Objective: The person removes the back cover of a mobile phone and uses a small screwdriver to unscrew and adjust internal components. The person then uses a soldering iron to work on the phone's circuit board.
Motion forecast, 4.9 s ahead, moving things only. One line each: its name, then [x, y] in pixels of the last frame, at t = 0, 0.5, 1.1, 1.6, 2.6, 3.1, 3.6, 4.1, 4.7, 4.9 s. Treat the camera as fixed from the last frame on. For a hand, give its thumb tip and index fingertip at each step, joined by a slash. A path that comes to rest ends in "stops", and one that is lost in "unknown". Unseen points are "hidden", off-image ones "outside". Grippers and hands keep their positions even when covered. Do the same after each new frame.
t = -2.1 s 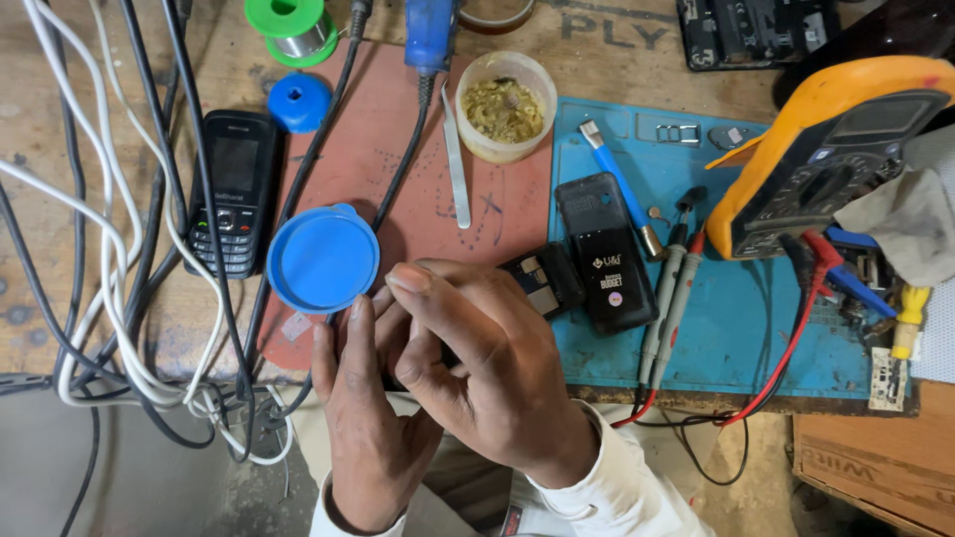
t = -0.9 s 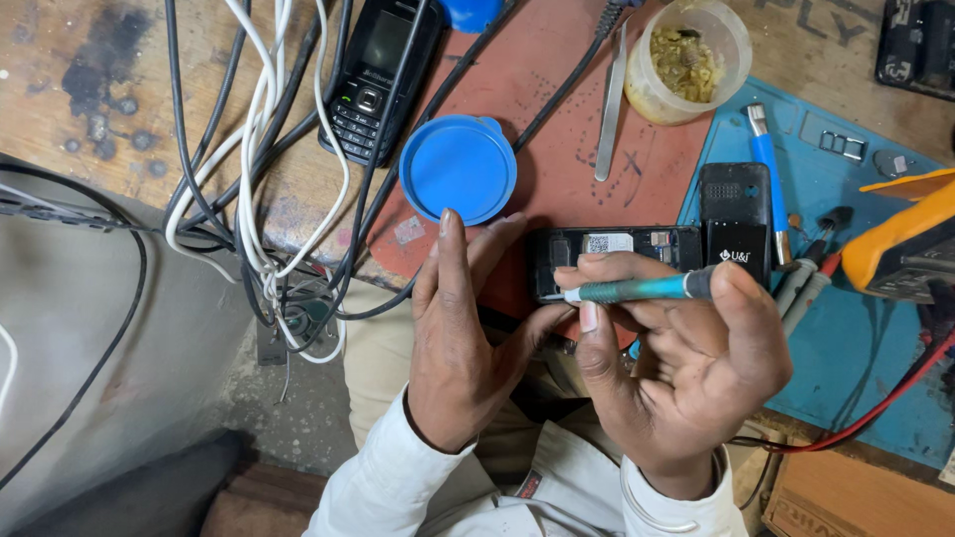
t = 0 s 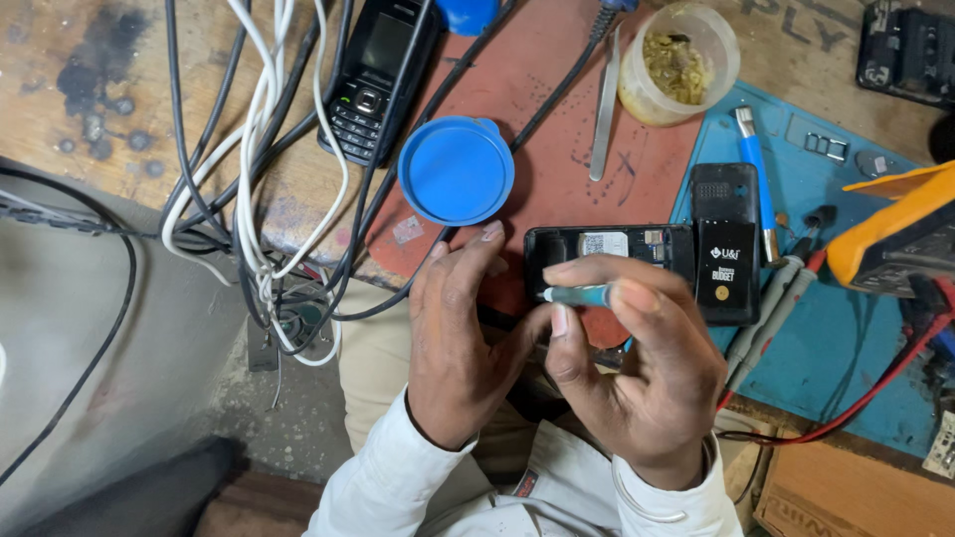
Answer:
green precision screwdriver: [588, 295] [580, 293] [580, 291] [589, 285] [591, 289] [587, 285] [604, 272] [577, 289] [572, 292] [591, 284]
left hand: [549, 306]/[491, 234] [532, 313]/[539, 267] [530, 308]/[530, 252] [546, 311]/[529, 245] [535, 314]/[522, 232] [542, 309]/[494, 219] stops
right hand: [554, 316]/[612, 264] [556, 306]/[610, 270] [554, 303]/[626, 261] [557, 307]/[636, 239] [546, 309]/[634, 249] [542, 310]/[626, 230] [548, 304]/[649, 229] [533, 321]/[610, 260] [534, 307]/[610, 252] [541, 309]/[637, 239]

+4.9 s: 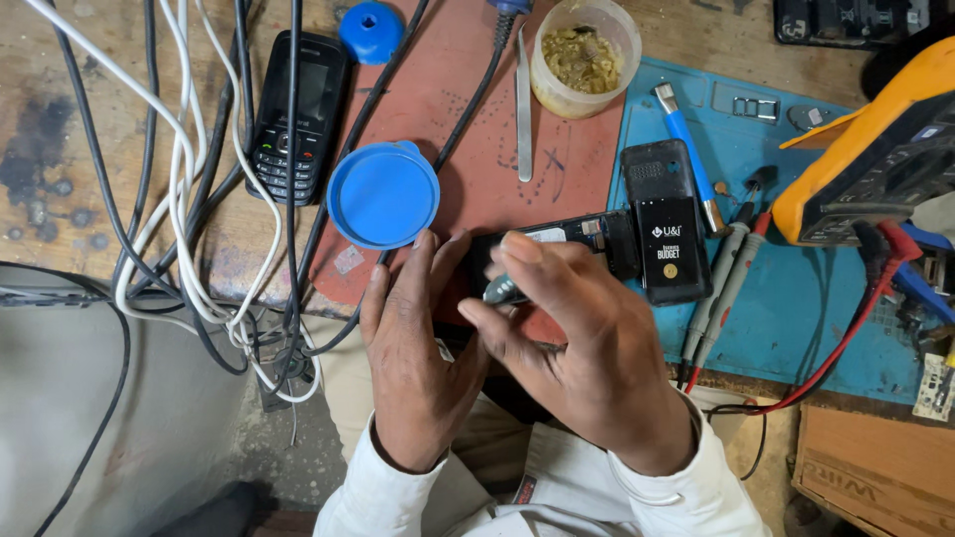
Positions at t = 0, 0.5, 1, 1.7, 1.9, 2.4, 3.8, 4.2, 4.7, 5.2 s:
green precision screwdriver: [503, 288] [575, 193] [515, 214] [503, 186] [477, 232] [504, 221] [528, 202] [533, 198] [505, 207] [506, 198]
black phone with open back: [557, 252] [541, 264] stops
left hand: [502, 314]/[420, 236] [510, 311]/[403, 229] [509, 310]/[401, 228] [506, 311]/[407, 232] [498, 313]/[409, 233] [503, 314]/[406, 232] [510, 311]/[416, 240] [511, 314]/[467, 280] stops
right hand: [473, 318]/[518, 242] [540, 227]/[651, 153] [497, 246]/[561, 160] [476, 230]/[546, 138] [453, 242]/[497, 180] [466, 233]/[508, 167] [491, 238]/[553, 136] [501, 232]/[561, 159] [477, 239]/[524, 146] [470, 229]/[526, 143]

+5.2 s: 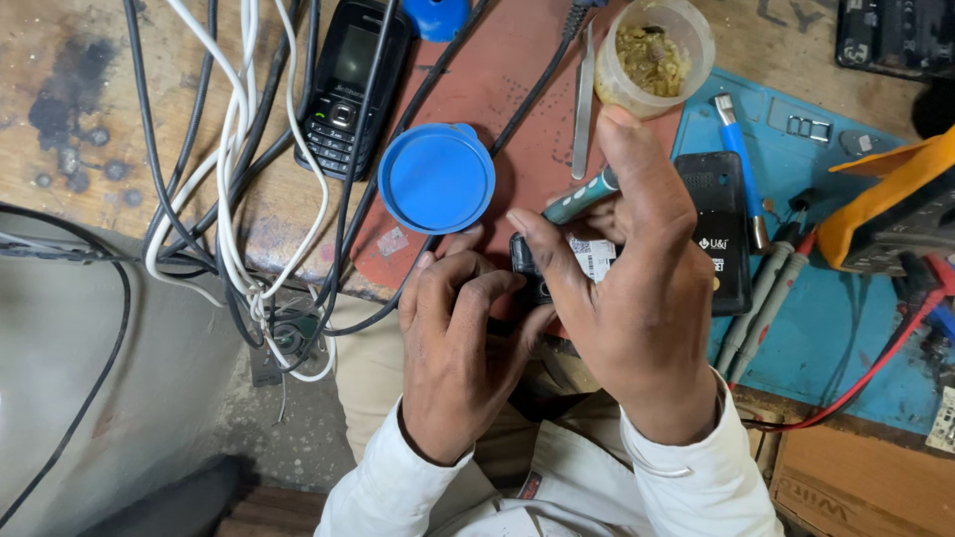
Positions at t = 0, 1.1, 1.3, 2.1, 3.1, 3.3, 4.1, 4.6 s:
green precision screwdriver: [582, 195] [758, 216] [698, 223] [734, 204] [683, 208] [673, 192] [675, 196] [696, 185]
left hand: [543, 314]/[510, 274] [549, 311]/[496, 247] [547, 309]/[478, 238] [549, 311]/[483, 238] [568, 322]/[565, 292] [566, 321]/[563, 294] stops
right hand: [529, 223]/[625, 140] [681, 243]/[860, 212] [633, 247]/[812, 197] [666, 233]/[821, 183] [626, 224]/[769, 171] [636, 229]/[752, 158] [623, 222]/[754, 145] [626, 216]/[770, 136]

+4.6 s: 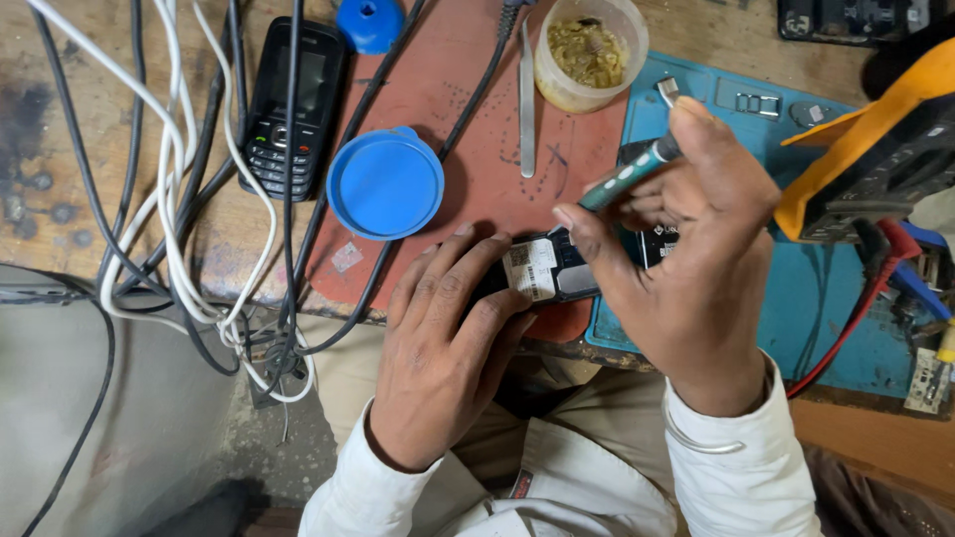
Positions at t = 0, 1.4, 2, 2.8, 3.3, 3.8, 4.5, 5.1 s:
green precision screwdriver: [627, 176] [721, 171] [710, 178] [710, 173] [722, 173] [724, 172] [756, 213] [743, 275]
right hand: [570, 211]/[682, 123] [662, 207]/[806, 129] [659, 208]/[786, 131] [642, 193]/[796, 107] [651, 209]/[801, 135] [652, 208]/[797, 131] [690, 239]/[855, 176] [680, 281]/[833, 223]

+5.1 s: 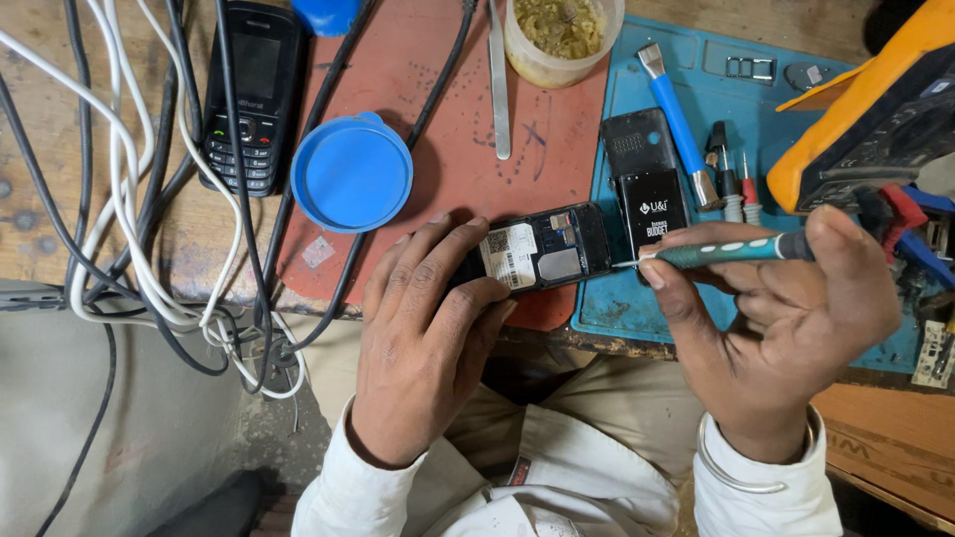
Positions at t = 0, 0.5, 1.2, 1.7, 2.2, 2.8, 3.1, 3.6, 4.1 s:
green precision screwdriver: [725, 254] [738, 250] [709, 244] [707, 241] [723, 233] [711, 228] [726, 221] [713, 243] [743, 402]
black phone with open back: [533, 251] [533, 251] [532, 252] [533, 252] [533, 251] [533, 251] [497, 200] stops
black U&i phone battery: [655, 215] [655, 215] [655, 215] [655, 215] [655, 215] [655, 215] [655, 215] [672, 212] [484, 305]
left hand: [504, 307]/[494, 284] [504, 308]/[494, 286] [504, 307]/[494, 284] [504, 308]/[494, 286] [504, 307]/[494, 284] [505, 302]/[494, 283] [471, 259]/[475, 242] [524, 305]/[493, 275] [509, 297]/[505, 255]
right hand: [664, 262]/[816, 194] [681, 271]/[839, 229] [660, 272]/[796, 190] [650, 262]/[793, 174] [656, 267]/[810, 197] [652, 267]/[810, 197] [691, 271]/[799, 147] [634, 264]/[761, 123] [737, 402]/[662, 328]

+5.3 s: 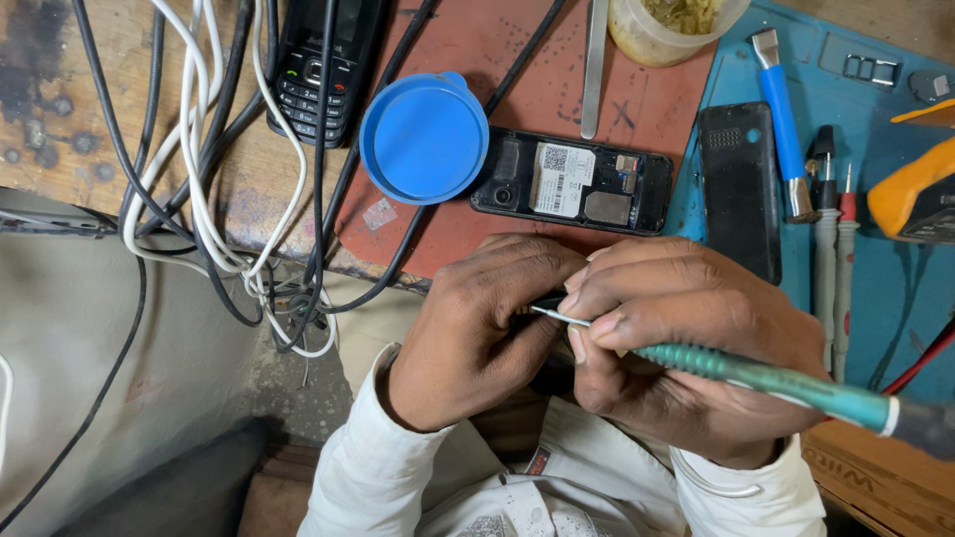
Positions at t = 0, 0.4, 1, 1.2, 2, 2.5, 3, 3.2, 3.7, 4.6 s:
green precision screwdriver: [761, 377] [752, 397] [751, 402] [760, 393] [773, 385] [786, 366] [771, 391] [779, 389] [778, 397] [773, 394]
left hand: [555, 320]/[586, 278] [550, 323]/[589, 282] [553, 321]/[587, 286] [573, 328]/[585, 291] [593, 338]/[595, 299] [598, 332]/[597, 292] [599, 329]/[593, 291] [598, 332]/[592, 294] [604, 329]/[594, 293] [594, 330]/[590, 292]
right hand: [569, 335]/[616, 316] [567, 339]/[610, 319] [561, 340]/[604, 321] [562, 338]/[601, 324] [593, 337]/[665, 292] [591, 331]/[673, 300] [602, 343]/[665, 300] [604, 345]/[664, 303] [599, 339]/[668, 296] [587, 346]/[662, 302]

